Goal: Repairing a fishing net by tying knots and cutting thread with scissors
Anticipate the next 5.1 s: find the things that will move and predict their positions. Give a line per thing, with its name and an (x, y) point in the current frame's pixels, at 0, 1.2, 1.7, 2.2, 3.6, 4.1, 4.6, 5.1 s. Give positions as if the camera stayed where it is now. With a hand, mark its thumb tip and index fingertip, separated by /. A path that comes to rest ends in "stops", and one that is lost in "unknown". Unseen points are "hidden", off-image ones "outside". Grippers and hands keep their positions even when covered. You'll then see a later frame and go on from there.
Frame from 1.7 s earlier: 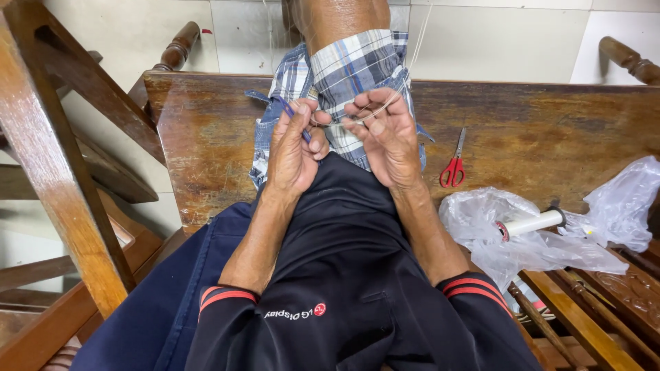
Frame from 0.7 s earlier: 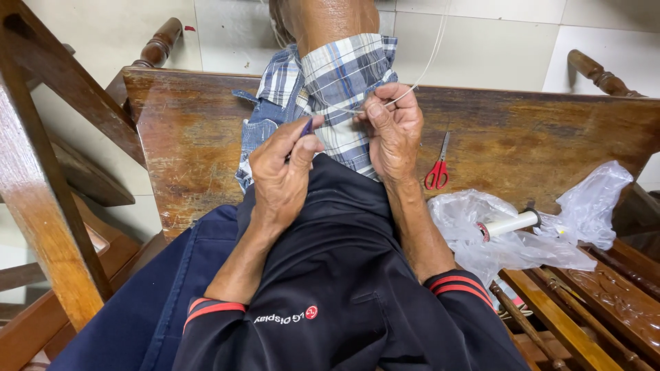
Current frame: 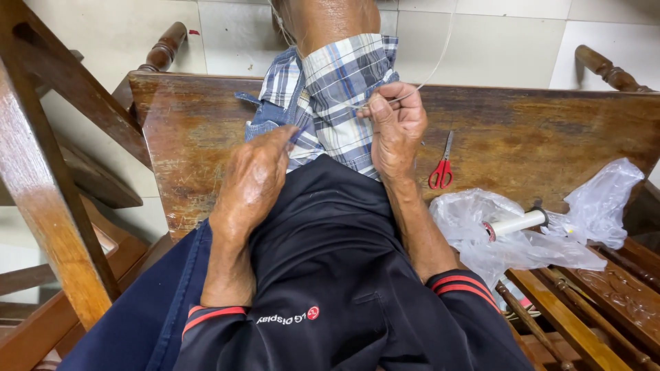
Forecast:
purple netting needle: (295, 136) (324, 112) (327, 112) (328, 126) (402, 109) (393, 114) (393, 119) (382, 112)
nylon fishing net with white edge line: (364, 106) (359, 127) (344, 122) (348, 119) (407, 129) (397, 139) (392, 144) (391, 142)
left hand: (285, 143)/(298, 128) (326, 120)/(338, 120) (329, 121)/(344, 118) (325, 122)/(337, 121) (399, 105)/(403, 107) (385, 118)/(391, 112) (385, 125)/(398, 116) (380, 120)/(384, 116)
right hand: (375, 96)/(385, 89) (375, 132)/(377, 120) (321, 144)/(335, 125) (359, 119)/(351, 107) (425, 117)/(415, 109) (425, 118)/(417, 115) (404, 119)/(400, 121) (421, 115)/(415, 122)

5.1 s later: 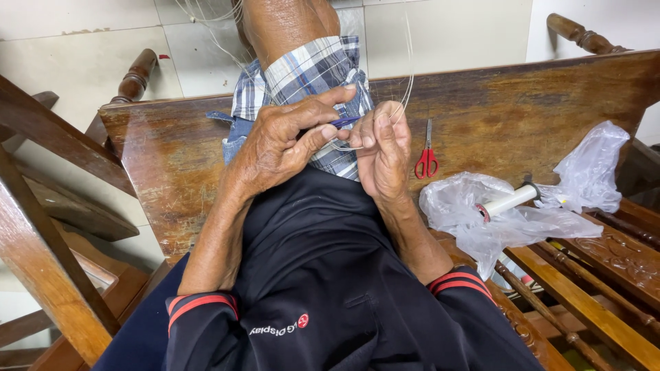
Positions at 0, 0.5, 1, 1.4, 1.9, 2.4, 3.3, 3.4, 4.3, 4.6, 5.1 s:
purple netting needle: (338, 122) (333, 120) (341, 122) (331, 112) (333, 114) (339, 121) (340, 125) (336, 122) (310, 108) (305, 123) (291, 170)
nylon fishing net with white edge line: (356, 148) (350, 149) (350, 151) (373, 134) (371, 132) (372, 134) (344, 148) (341, 143) (346, 153) stops
left hand: (337, 130)/(342, 125) (329, 126)/(338, 125) (334, 128)/(343, 131) (326, 119)/(332, 111) (329, 123)/(336, 116) (333, 128)/(345, 122) (332, 130)/(346, 132) (328, 129)/(343, 128) (306, 115)/(317, 112) (302, 132)/(314, 128) (292, 180)/(302, 165)
right hand: (382, 117)/(379, 124) (381, 122)/(370, 118) (361, 132)/(358, 126) (360, 141)/(358, 121) (357, 141)/(361, 118) (359, 136)/(357, 126) (352, 141)/(339, 129) (353, 141)/(340, 121) (349, 142)/(341, 111) (351, 139)/(340, 110) (355, 136)/(344, 108)

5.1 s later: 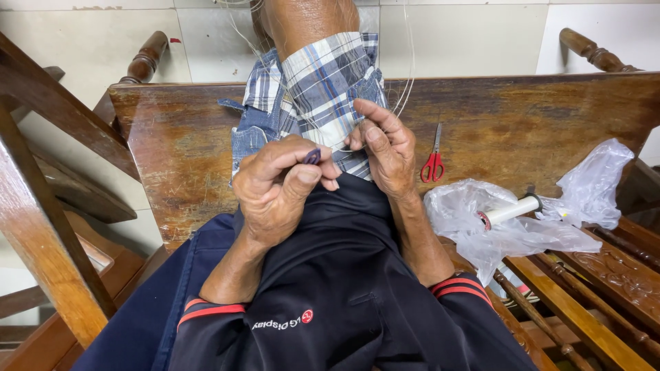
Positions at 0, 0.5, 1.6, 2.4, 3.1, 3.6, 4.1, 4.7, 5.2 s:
purple netting needle: (311, 158) (327, 131) (309, 126) (320, 145) (343, 137) (343, 148) (346, 151) (333, 154) (350, 161)
nylon fishing net with white edge line: (361, 147) (365, 122) (348, 120) (361, 108) (360, 113) (351, 117) (345, 115) (337, 121) (350, 123)
left hand: (312, 167)/(322, 153) (329, 138)/(336, 139) (326, 125)/(325, 124) (339, 143)/(337, 149) (352, 132)/(346, 137) (356, 144)/(352, 150) (358, 153)/(353, 152) (346, 153)/(343, 160) (362, 158)/(357, 162)
right hand: (370, 131)/(361, 102) (374, 110)/(370, 96) (364, 109)/(365, 93) (372, 98)/(373, 83) (373, 98)/(370, 85) (395, 95)/(403, 76) (426, 158)/(453, 151) (431, 147)/(454, 132) (417, 176)/(432, 172)

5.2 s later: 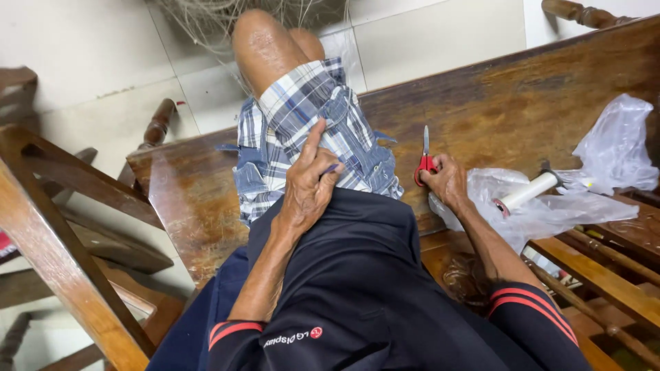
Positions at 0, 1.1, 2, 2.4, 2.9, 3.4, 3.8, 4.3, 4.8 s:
purple netting needle: (331, 169) (290, 160) (286, 165) (286, 167) (284, 169) (285, 170) (285, 169) (290, 170) (280, 177)
red-handled scissors: (425, 160) (384, 121) (335, 180) (324, 172) (325, 163) (325, 158) (326, 162) (391, 102) (404, 61)
nylon fishing net with white edge line: (323, 134) (314, 138) (313, 143) (315, 145) (315, 144) (317, 144) (317, 144) (322, 142) (337, 122)
left hand: (340, 164)/(339, 169) (307, 156)/(318, 169) (303, 163)/(312, 174) (304, 163)/(314, 176) (302, 166)/(310, 178) (303, 167)/(310, 180) (301, 167)/(310, 179) (307, 168)/(318, 177) (299, 172)/(309, 187)
right hand: (419, 172)/(433, 165) (432, 139)/(404, 116) (376, 209)/(348, 184) (372, 194)/(345, 180) (370, 187)/(346, 174) (366, 181)/(343, 168) (356, 186)/(341, 172) (408, 124)/(387, 104) (403, 78)/(381, 56)

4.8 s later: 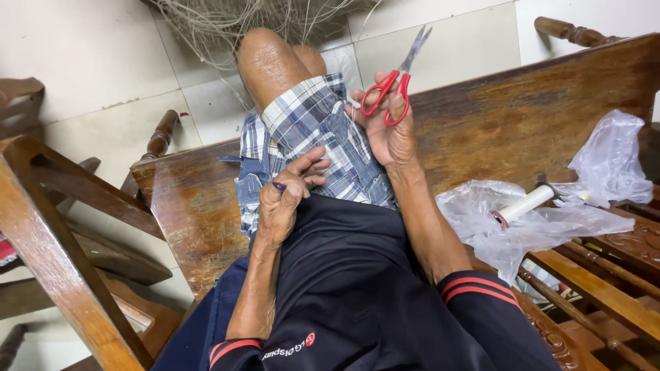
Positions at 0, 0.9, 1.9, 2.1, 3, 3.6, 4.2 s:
purple netting needle: (279, 187) (289, 181) (300, 167) (294, 144) (222, 131) (227, 140) (284, 139)
red-handled scissors: (398, 78) (418, 104) (455, 81) (461, 79) (490, 35) (491, 30) (509, 39)
nylon fishing net with white edge line: (335, 134) (341, 154) (357, 133) (354, 129) (340, 109) (337, 116) (386, 122)
left hand: (298, 183)/(307, 197) (308, 177)/(319, 186) (305, 143)/(322, 126) (299, 118)/(319, 101) (227, 105)/(238, 111) (226, 115)/(252, 114) (295, 122)/(302, 126)
right hand: (398, 93)/(378, 72) (420, 128)/(396, 98) (464, 107)/(430, 71) (469, 106)/(434, 69) (487, 65)/(458, 32) (493, 55)/(465, 23) (521, 59)/(487, 27)

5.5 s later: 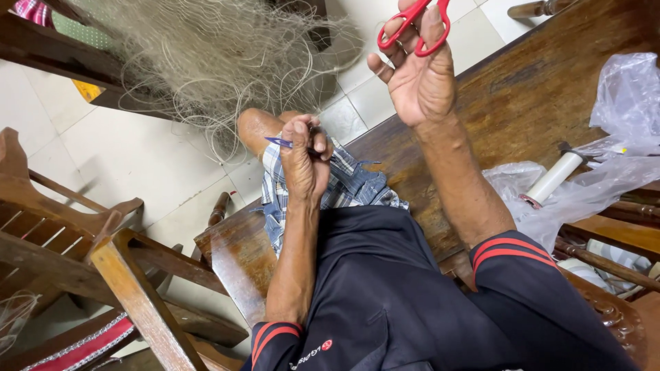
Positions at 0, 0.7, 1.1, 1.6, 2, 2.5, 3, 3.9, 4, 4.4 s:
purple netting needle: (292, 145) (300, 151) (306, 156) (306, 156) (307, 157) (307, 159) (311, 159) (320, 156) (322, 154) (319, 148)
red-handled scissors: (421, 15) (418, 35) (424, 76) (384, 116) (377, 117) (373, 119) (388, 122) (389, 131) (390, 131) (391, 123)
nylon fishing net with white edge line: (340, 103) (349, 121) (330, 134) (337, 128) (336, 129) (336, 126) (346, 138) (345, 132) (342, 130) (340, 129)
left hand: (300, 125)/(306, 122) (310, 124)/(318, 128) (313, 130)/(323, 133) (309, 129)/(321, 130) (308, 129)/(322, 130) (306, 131)/(318, 131) (315, 133)/(323, 131) (317, 129)/(328, 132) (316, 127)/(326, 129) (316, 124)/(327, 125)
right hand: (436, 18)/(403, 7) (422, 42)/(396, 34) (429, 86)/(400, 75) (356, 133)/(371, 109) (344, 128)/(364, 110) (347, 132)/(361, 119) (357, 139)/(375, 123) (357, 147)/(375, 130) (357, 147)/(376, 130) (356, 140)/(374, 122)

